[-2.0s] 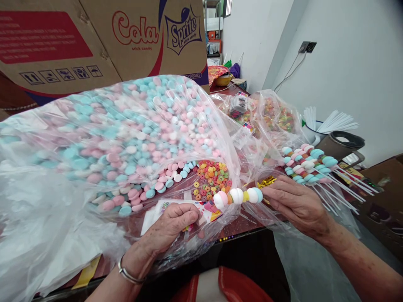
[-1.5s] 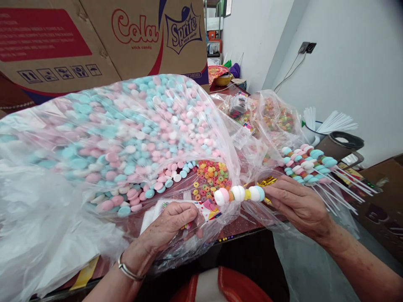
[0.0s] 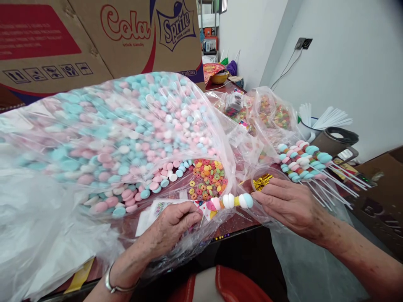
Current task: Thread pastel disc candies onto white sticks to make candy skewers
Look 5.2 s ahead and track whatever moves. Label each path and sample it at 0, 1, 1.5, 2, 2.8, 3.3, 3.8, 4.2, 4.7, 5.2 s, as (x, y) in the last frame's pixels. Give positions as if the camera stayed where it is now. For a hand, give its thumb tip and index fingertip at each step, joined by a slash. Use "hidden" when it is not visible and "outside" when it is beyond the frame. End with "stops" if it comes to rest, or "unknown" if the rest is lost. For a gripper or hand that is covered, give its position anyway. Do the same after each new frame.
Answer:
pastel candy skewer: (231, 201) (232, 211) (229, 208) (222, 215) (208, 231) (207, 229) (204, 238) (197, 241) (198, 241) (183, 261)
clear printed candy wrapper: (183, 228) (183, 231) (183, 229) (178, 242) (173, 266) (170, 252) (171, 256) (175, 256) (181, 257) (179, 268)
left hand: (200, 215)/(195, 228) (198, 217)/(194, 229) (198, 214)/(195, 224) (213, 234)/(211, 232) (219, 240)/(218, 219) (197, 261)/(196, 244) (197, 268)/(195, 251) (203, 262)/(206, 243) (206, 267)/(203, 248) (210, 225)/(207, 250)
right hand: (261, 201)/(251, 199) (260, 201)/(252, 203) (258, 207)/(249, 208) (250, 210)/(241, 209) (233, 225)/(233, 230) (237, 223)/(227, 220) (232, 236)/(236, 243) (220, 236)/(224, 248) (214, 235)/(218, 241) (228, 216)/(229, 222)

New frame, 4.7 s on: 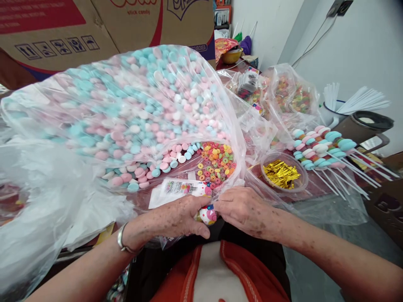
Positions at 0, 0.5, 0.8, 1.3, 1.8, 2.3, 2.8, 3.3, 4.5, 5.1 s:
pastel candy skewer: (205, 216) (191, 230) (197, 229) (204, 217) (219, 215) (218, 233) (221, 243) (231, 199) (217, 202) (214, 196)
clear printed candy wrapper: (189, 227) (188, 235) (194, 231) (201, 222) (216, 222) (215, 239) (215, 250) (228, 202) (215, 207) (212, 203)
left hand: (212, 237)/(209, 222) (217, 201)/(214, 222) (219, 194)/(215, 212) (215, 180)/(215, 198) (230, 195)/(224, 202) (238, 213)/(243, 228) (250, 229)/(235, 243) (232, 202)/(233, 211) (230, 181)/(224, 182) (224, 176)/(218, 178)
right hand: (220, 211)/(223, 217) (235, 194)/(235, 200) (223, 206)/(231, 213) (222, 186)/(218, 172) (228, 198)/(226, 201) (240, 205)/(234, 210) (248, 229)/(234, 220) (274, 177)/(264, 183) (234, 181)/(237, 194) (228, 180)/(227, 190)

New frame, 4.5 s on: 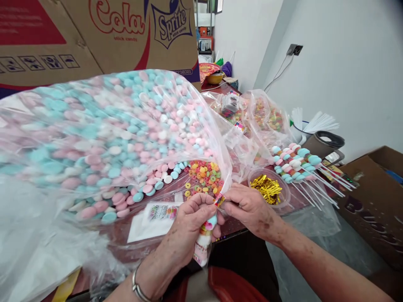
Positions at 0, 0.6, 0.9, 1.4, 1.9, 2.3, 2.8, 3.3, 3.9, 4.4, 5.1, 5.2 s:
pastel candy skewer: (207, 230) (204, 224) (196, 232) (194, 240) (200, 192) (176, 208) hidden hidden hidden hidden hidden hidden
clear printed candy wrapper: (205, 236) (202, 232) (193, 238) (185, 245) (198, 196) (175, 212) hidden hidden hidden hidden hidden hidden
gold twist tie: (218, 200) (212, 201) (210, 196) (207, 187) (203, 177) (182, 194) hidden hidden hidden hidden hidden hidden
clear printed candy wrapper: (162, 212) (162, 212) (162, 212) (162, 212) (162, 212) (162, 212) (162, 212) (162, 212) (173, 219) (185, 215) (204, 214) (206, 217)
left hand: (219, 206)/(213, 207) (213, 201)/(208, 202) (214, 216)/(212, 216) (208, 232)/(212, 234) (199, 198)/(199, 191) (158, 225)/(176, 250) unknown
right hand: (223, 203)/(227, 218) (217, 203)/(217, 214) (215, 219)/(210, 216) (211, 228)/(213, 228) (205, 184)/(204, 192) (186, 205)/(186, 214) outside outside (179, 273)/(179, 289) (201, 211)/(198, 213) (218, 205)/(229, 222) (223, 205)/(232, 223)

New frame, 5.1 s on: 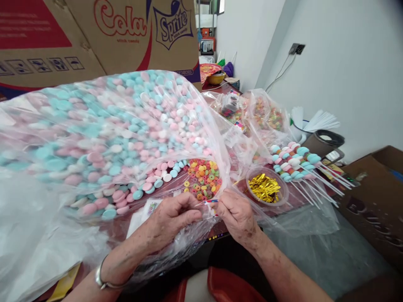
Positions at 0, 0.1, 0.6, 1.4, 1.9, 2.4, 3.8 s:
clear printed candy wrapper: (200, 211) (203, 214) (208, 216) (170, 222) (172, 226) (168, 234) (175, 248)
pastel candy skewer: hidden hidden hidden (237, 190) (222, 202) (209, 210) (196, 233)
left hand: (199, 212)/(193, 220) (198, 211)/(194, 222) (205, 209)/(206, 219) (182, 208)/(184, 217) (186, 213)/(187, 224) (195, 228)/(195, 232) (196, 265)/(196, 248)
right hand: (214, 202)/(224, 219) (218, 202)/(227, 220) (312, 171)/(312, 169) (281, 194)/(271, 190) (268, 199)/(258, 198) (255, 198)/(247, 201) (234, 201)/(239, 210)

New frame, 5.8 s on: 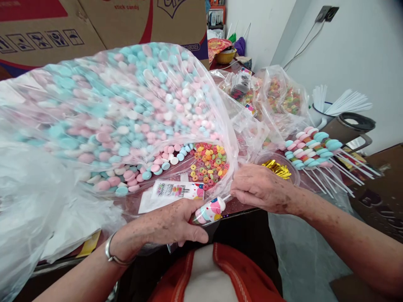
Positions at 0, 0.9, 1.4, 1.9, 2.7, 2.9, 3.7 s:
clear printed candy wrapper: (192, 221) (190, 223) (188, 230) (188, 229) (190, 228) (190, 226) (194, 220)
left hand: (211, 239)/(210, 225) (211, 241)/(207, 220) (212, 243)/(210, 225) (218, 243)/(212, 222) (218, 244)/(214, 222) (220, 235)/(216, 211) (214, 227)/(211, 211)
right hand: (232, 193)/(237, 199) (233, 192)/(235, 196) (227, 200)/(232, 204) (224, 200)/(230, 203) (229, 190)/(241, 200) (229, 191)/(234, 197) (231, 197)/(239, 207)

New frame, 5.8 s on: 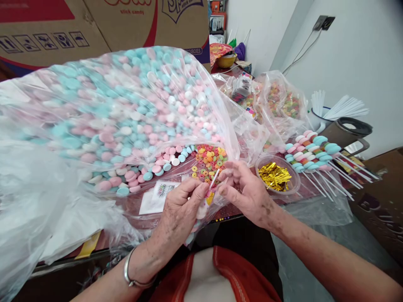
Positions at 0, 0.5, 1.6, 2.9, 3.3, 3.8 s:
clear printed candy wrapper: (200, 216) (196, 226) (184, 228) (196, 208) (207, 213) (201, 213)
pastel candy skewer: (202, 211) (198, 221) (188, 223) (199, 204) (210, 208) (203, 207)
gold twist tie: hidden hidden hidden hidden (251, 163) (211, 189)
left hand: (210, 187)/(208, 198) (210, 195)/(207, 202) (212, 203)/(204, 223) (212, 190)/(209, 195) (221, 194)/(222, 203) (212, 187)/(207, 188)
right hand: (215, 191)/(216, 179) (210, 199)/(212, 197) (219, 198)/(208, 184) (266, 163)/(263, 167) (258, 161)/(252, 162) (216, 189)/(215, 200)

